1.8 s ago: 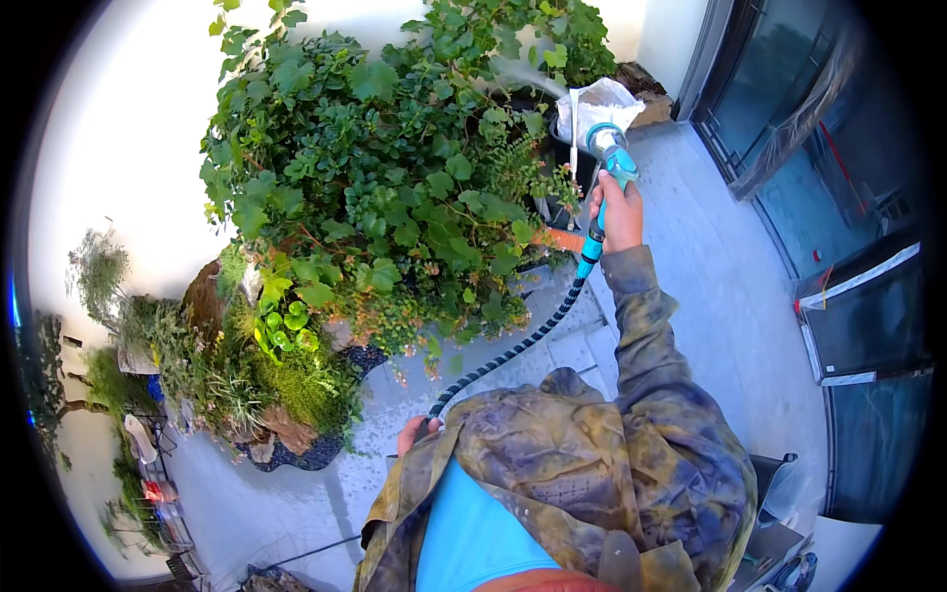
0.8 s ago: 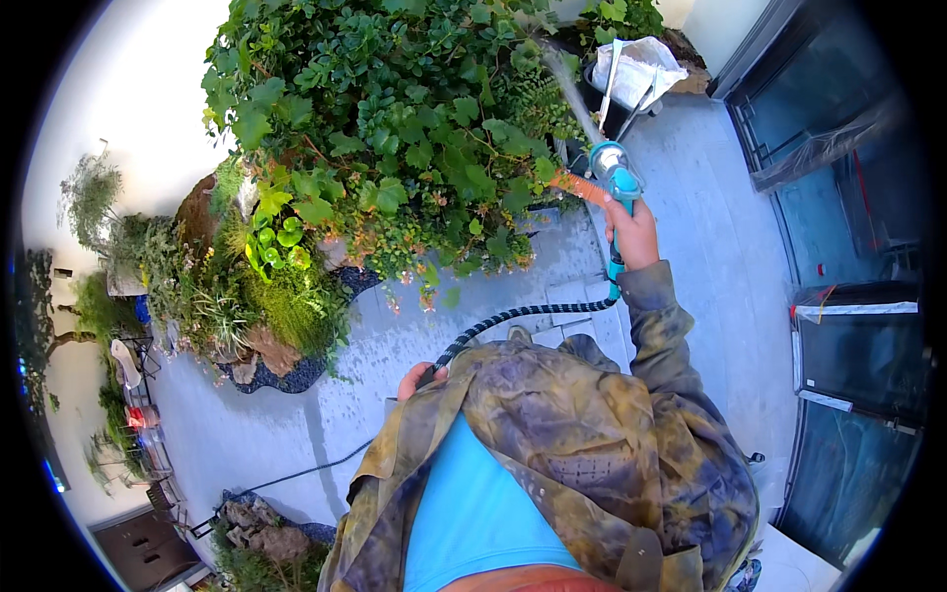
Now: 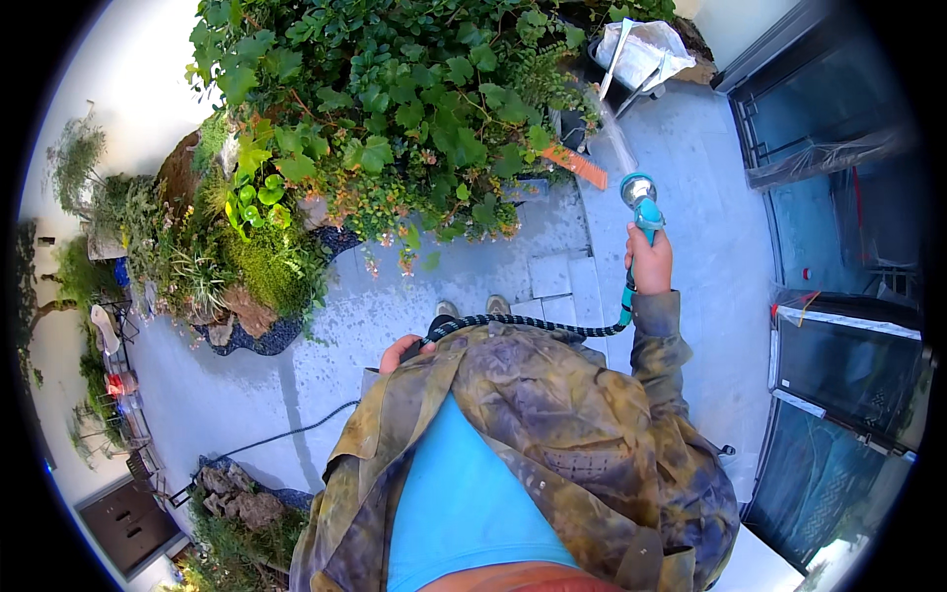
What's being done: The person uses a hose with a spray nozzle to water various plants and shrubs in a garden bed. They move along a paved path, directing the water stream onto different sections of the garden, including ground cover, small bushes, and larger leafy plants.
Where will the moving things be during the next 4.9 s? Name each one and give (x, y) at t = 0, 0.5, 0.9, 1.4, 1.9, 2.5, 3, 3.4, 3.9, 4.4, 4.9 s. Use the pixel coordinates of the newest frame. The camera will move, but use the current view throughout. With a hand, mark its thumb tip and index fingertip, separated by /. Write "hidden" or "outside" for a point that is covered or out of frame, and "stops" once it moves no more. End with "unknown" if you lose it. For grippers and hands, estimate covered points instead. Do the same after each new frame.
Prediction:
teal spray nozzle: (645, 212) (643, 178) (556, 168) (417, 22) (338, 32) (334, 47) (338, 51) (337, 53) (430, 32) (506, 49) (625, 51)
black and teal striped garden hose: (518, 320) (515, 308) (499, 305) (456, 254) (395, 207) (361, 200) (349, 204) (344, 206) (376, 224) (428, 232) hidden
left hand: (433, 346)/(428, 344) (441, 343)/(436, 342) (433, 347)/(431, 350) (397, 349)/(403, 348) (355, 298)/(361, 304) (329, 282)/(336, 289) (319, 276)/(328, 284) (316, 278)/(322, 285) (314, 278)/(319, 280) (339, 286)/(340, 281) unknown
right hand: (627, 227)/(628, 231) (623, 201)/(625, 208) (560, 194)/(563, 196) (425, 33)/(438, 44) (335, 41)/(350, 44) (332, 60)/(344, 60) (335, 62)/(348, 64) (336, 65)/(348, 67) (422, 45)/(431, 51) (498, 59)/(503, 68) (611, 59)/(610, 68)

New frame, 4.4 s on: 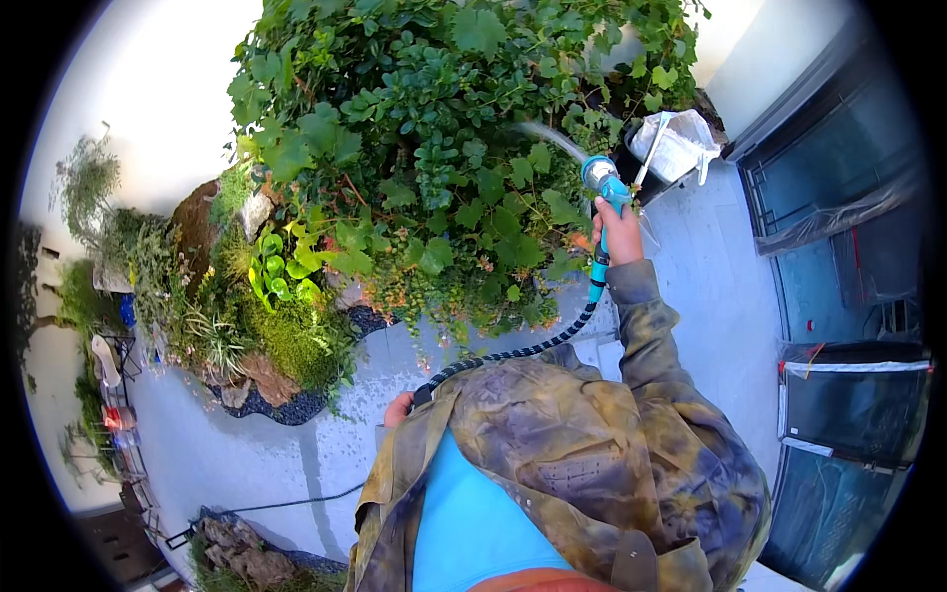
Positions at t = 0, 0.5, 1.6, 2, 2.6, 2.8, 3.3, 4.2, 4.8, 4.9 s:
teal spray nozzle: (608, 188) (713, 205) (753, 210) (733, 192) (786, 221) (792, 236) (789, 227) (709, 176) (625, 226) (656, 200)
black and teal striped garden hose: (511, 354) hidden hidden hidden hidden hidden hidden (554, 324) (559, 346) (546, 335)
right hand: (602, 200)/(602, 206) (702, 214)/(697, 220) (738, 221)/(732, 228) (723, 210)/(718, 216) (783, 229)/(773, 235) (783, 237)/(775, 244) (783, 233)/(774, 237) (699, 214)/(691, 215) (635, 265)/(635, 267) (643, 247)/(642, 251)

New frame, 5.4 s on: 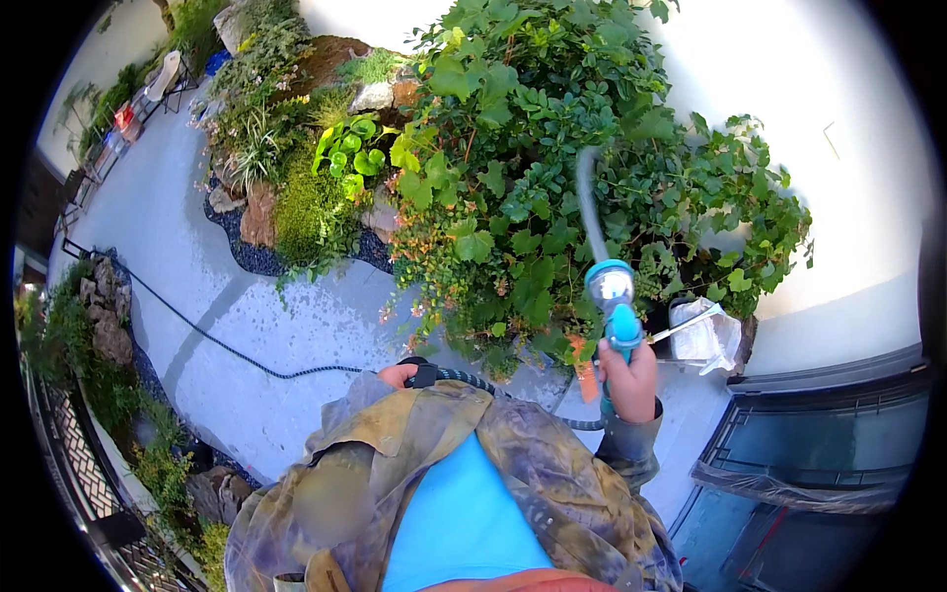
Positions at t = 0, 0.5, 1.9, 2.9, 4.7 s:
teal spray nozzle: (617, 311) (571, 301) (298, 207) (327, 90) (332, 58)
black and teal striped garden hose: (485, 386) (492, 385) (302, 324) (286, 216) (267, 163)
left hand: (423, 399)/(431, 378) (415, 401)/(420, 391) (256, 366)/(262, 361) (244, 266)/(243, 265) (228, 217)/(226, 211)
right hand: (604, 341)/(607, 339) (554, 336)/(557, 331) (293, 230)/(302, 229) (322, 100)/(325, 103) (324, 66)/(326, 70)

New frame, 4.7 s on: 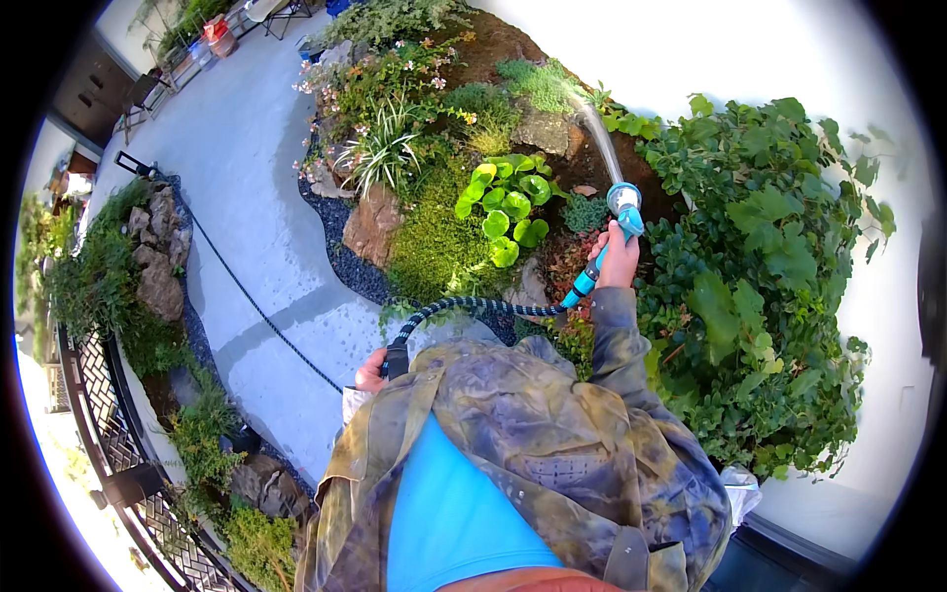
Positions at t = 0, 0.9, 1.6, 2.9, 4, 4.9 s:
teal spray nozzle: (627, 216) (589, 200) (620, 230) (626, 286) (576, 297) (485, 310)
black and teal striped garden hose: (471, 302) (460, 326) (468, 327) (473, 335) (450, 360) (386, 377)
left hand: (408, 373)/(398, 353) (393, 384)/(387, 370) (403, 383)/(395, 369) (405, 385)/(401, 372) (397, 390)/(396, 378) (360, 399)/(363, 394)
right hand: (612, 223)/(611, 229) (573, 215)/(573, 221) (607, 239)/(606, 245) (607, 284)/(606, 289) (567, 304)/(568, 310) (482, 324)/(487, 326)

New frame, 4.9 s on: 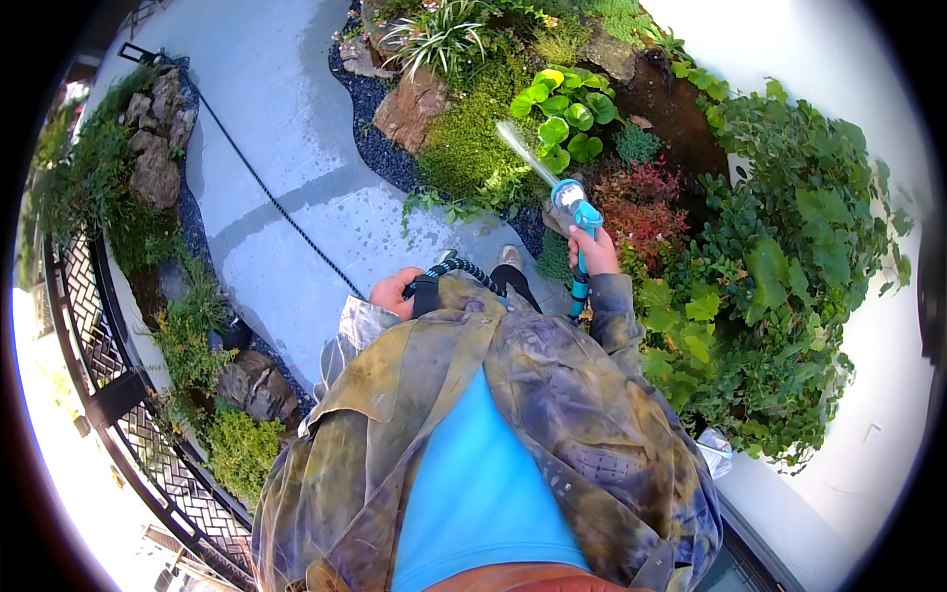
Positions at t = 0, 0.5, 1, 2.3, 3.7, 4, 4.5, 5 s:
teal spray nozzle: (580, 212) (503, 160) (455, 154) (534, 138) (677, 57) (640, 48) (584, 29) (657, 2)
black and teal striped garden hose: (465, 266) (412, 267) (407, 267) (401, 261) (509, 181) (513, 187) (489, 182) (494, 164)
left hand: (428, 290)/(430, 285) (390, 300)/(387, 288) (386, 298)/(384, 285) (383, 293)/(384, 281) (442, 266)/(431, 251) (442, 266)/(433, 251) (430, 270)/(423, 258) (443, 273)/(429, 256)
right hand: (575, 225)/(577, 228) (499, 183)/(503, 181) (459, 180)/(463, 173) (528, 161)/(531, 159) (659, 74)/(660, 72) (636, 73)/(636, 69) (583, 52)/(585, 48) (638, 23)/(640, 21)

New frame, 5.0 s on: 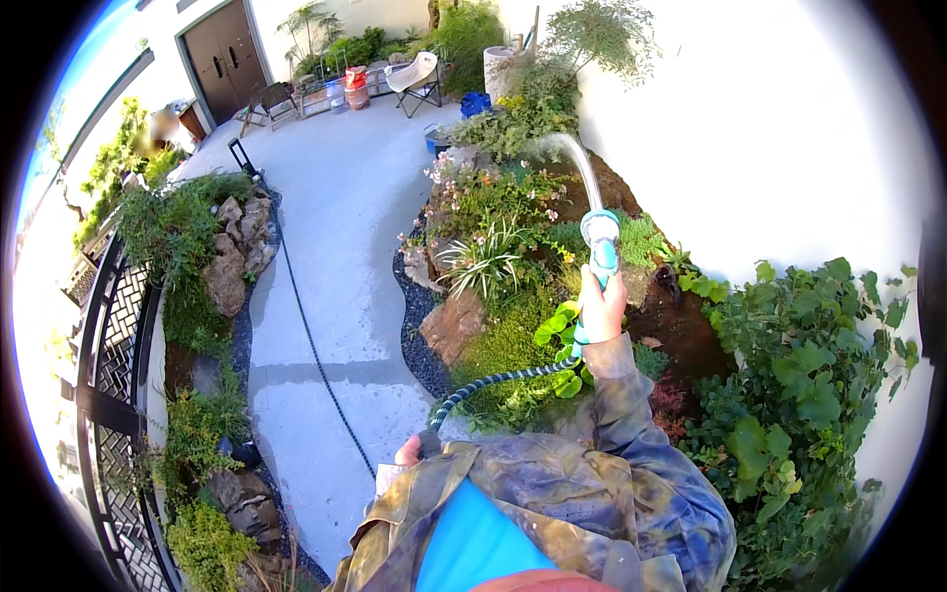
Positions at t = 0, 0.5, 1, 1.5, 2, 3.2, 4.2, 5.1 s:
teal spray nozzle: (601, 249) (681, 263) (687, 277) (613, 245) (582, 243) (675, 325) (629, 283) (645, 338)
black and teal striped garden hose: (494, 379) (515, 367) (514, 389) (498, 390) (488, 393) (528, 407) (493, 401) (486, 417)
left hand: (443, 452)/(435, 439) (446, 439)/(440, 428) (444, 444)/(440, 434) (442, 448)/(437, 437) (430, 452)/(428, 443) (455, 450)/(451, 439) (440, 461)/(432, 451) (419, 442)/(413, 436)
right hand: (586, 270)/(590, 267) (650, 277)/(655, 265) (664, 286)/(664, 284) (596, 267)/(599, 264) (572, 261)/(573, 258) (663, 331)/(661, 336) (619, 293)/(619, 300) (637, 347)/(635, 352)

